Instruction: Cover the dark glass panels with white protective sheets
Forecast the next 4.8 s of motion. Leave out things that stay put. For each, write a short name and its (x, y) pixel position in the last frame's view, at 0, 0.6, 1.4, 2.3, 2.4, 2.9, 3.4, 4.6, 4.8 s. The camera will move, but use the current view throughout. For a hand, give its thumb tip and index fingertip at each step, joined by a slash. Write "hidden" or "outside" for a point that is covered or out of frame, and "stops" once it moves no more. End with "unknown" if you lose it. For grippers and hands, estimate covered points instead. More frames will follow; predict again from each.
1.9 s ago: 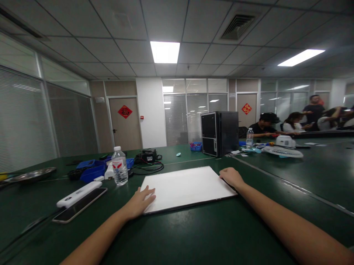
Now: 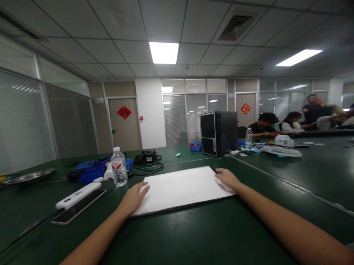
dark glass panel: (185, 206) (184, 206) (182, 200) (180, 195) (180, 194) (182, 178) (185, 181) (188, 176) (199, 166)
opaque white sheet: (179, 187) (180, 186) (178, 184) (178, 180) (178, 180) (181, 173) (184, 174) (185, 173) (197, 162)
left hand: (149, 187)/(147, 183) (136, 177)/(138, 178) (141, 177)/(142, 177) (142, 182)/(142, 182) (141, 182)/(141, 181) (143, 189)/(144, 182) (144, 187)/(144, 182) (148, 188)/(149, 181) (149, 190)/(150, 181)
right hand: (214, 173)/(215, 171) (222, 164)/(219, 166) (222, 169)/(219, 161) (217, 166)/(218, 167) (218, 166)/(218, 166) (225, 160)/(222, 163) (231, 164)/(230, 164) (205, 173)/(201, 173) (214, 163)/(209, 162)

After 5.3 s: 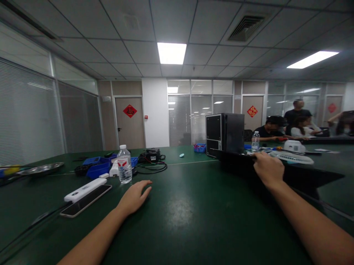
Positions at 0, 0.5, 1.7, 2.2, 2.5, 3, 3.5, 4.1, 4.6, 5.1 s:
dark glass panel: (260, 165) (273, 170) (196, 181) (178, 217) (179, 217) (180, 221) stops
translucent white sheet: hidden hidden (188, 177) (174, 193) (174, 193) (175, 197) stops
translucent white sheet: hidden hidden hidden hidden hidden hidden hidden (279, 179) (273, 188) (274, 182)
left hand: (152, 190)/(152, 183) (148, 192)/(148, 186) (145, 186)/(144, 184) (144, 192)/(142, 186) (146, 197)/(145, 188) (147, 191)/(146, 189) (149, 197)/(149, 188) stops
right hand: (257, 159)/(253, 157) (267, 164)/(261, 163) (210, 180)/(206, 178) (206, 192)/(203, 181) (214, 189)/(213, 177) (209, 196)/(210, 182) (208, 198)/(210, 183) (243, 178)/(246, 172) (242, 181)/(245, 176) (237, 178)/(239, 174)

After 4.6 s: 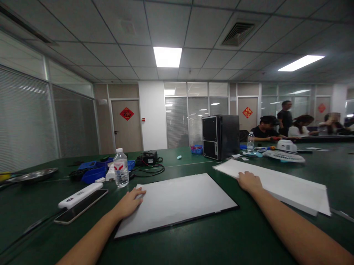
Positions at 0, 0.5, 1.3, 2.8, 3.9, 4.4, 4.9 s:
translucent white sheet: (265, 186) (266, 180) (190, 196) (176, 201) (177, 200) stops
left hand: (145, 200)/(146, 191) (145, 199)/(145, 191) (143, 198)/(141, 190) (143, 198)/(142, 190) (138, 191)/(136, 188) (142, 193)/(141, 189) (142, 193)/(140, 189)
right hand: (237, 180)/(240, 176) (232, 178)/(234, 174) (198, 203)/(191, 199) (215, 180)/(216, 181) (215, 179)/(217, 181) (236, 177)/(241, 173) (235, 178)/(238, 175)

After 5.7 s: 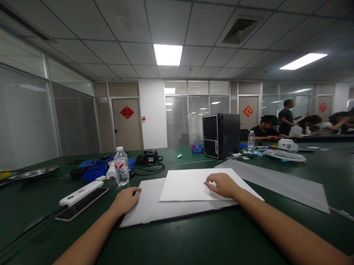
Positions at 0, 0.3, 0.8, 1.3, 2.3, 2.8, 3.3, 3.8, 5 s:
opaque white sheet: (202, 185) (202, 184) (183, 192) (178, 195) stops
translucent white sheet: (274, 181) (274, 181) (274, 181) (274, 181) (270, 181) (263, 185) (207, 186) (202, 187) (179, 194)
right hand: (206, 184)/(207, 184) (219, 182)/(224, 181) (211, 185)/(211, 184) (207, 188)/(206, 185) (234, 180)/(238, 176) (227, 175)/(230, 173) (204, 191)/(205, 192) (225, 181)/(230, 179) (213, 183)/(216, 182)

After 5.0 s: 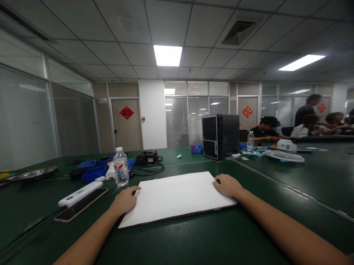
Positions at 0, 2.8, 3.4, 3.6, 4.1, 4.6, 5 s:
dark glass panel: (179, 216) (179, 184) (182, 185) (182, 190) (183, 190) (216, 169) (259, 171)
opaque white sheet: (178, 196) (178, 178) (181, 178) (181, 180) (183, 181) (215, 164) (233, 165)
translucent white sheet: (179, 194) (178, 178) (181, 177) (181, 180) (183, 180) hidden hidden
left hand: (140, 195)/(139, 189) (142, 189)/(141, 183) (147, 191)/(148, 185) (147, 195)/(149, 187) (149, 196)/(152, 188) (145, 196)/(143, 193) (142, 206)/(146, 204)
right hand: (213, 184)/(216, 182) (217, 169)/(215, 171) (238, 159)/(235, 159) (218, 172)/(217, 165) (207, 184)/(199, 183) (230, 167)/(223, 165) (265, 172)/(257, 168)

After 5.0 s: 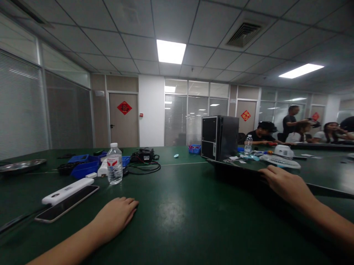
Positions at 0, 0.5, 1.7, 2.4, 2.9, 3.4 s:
dark glass panel: (260, 177) (258, 178) (180, 205) (179, 204) (171, 200) (171, 200)
opaque white sheet: (235, 169) (256, 171) (279, 187) stops
translucent white sheet: hidden hidden (278, 185) (270, 189) (221, 190) (198, 194)
left hand: (135, 209)/(139, 207) (128, 213)/(132, 210) (121, 262)/(141, 212) (132, 246)/(143, 214) (132, 227)/(136, 207) (129, 227)/(133, 215)
right hand: (268, 178)/(259, 173) (272, 183)/(260, 176) (222, 180)/(218, 175) (240, 185)/(243, 183) (213, 199)/(209, 197) (223, 186)/(225, 186)

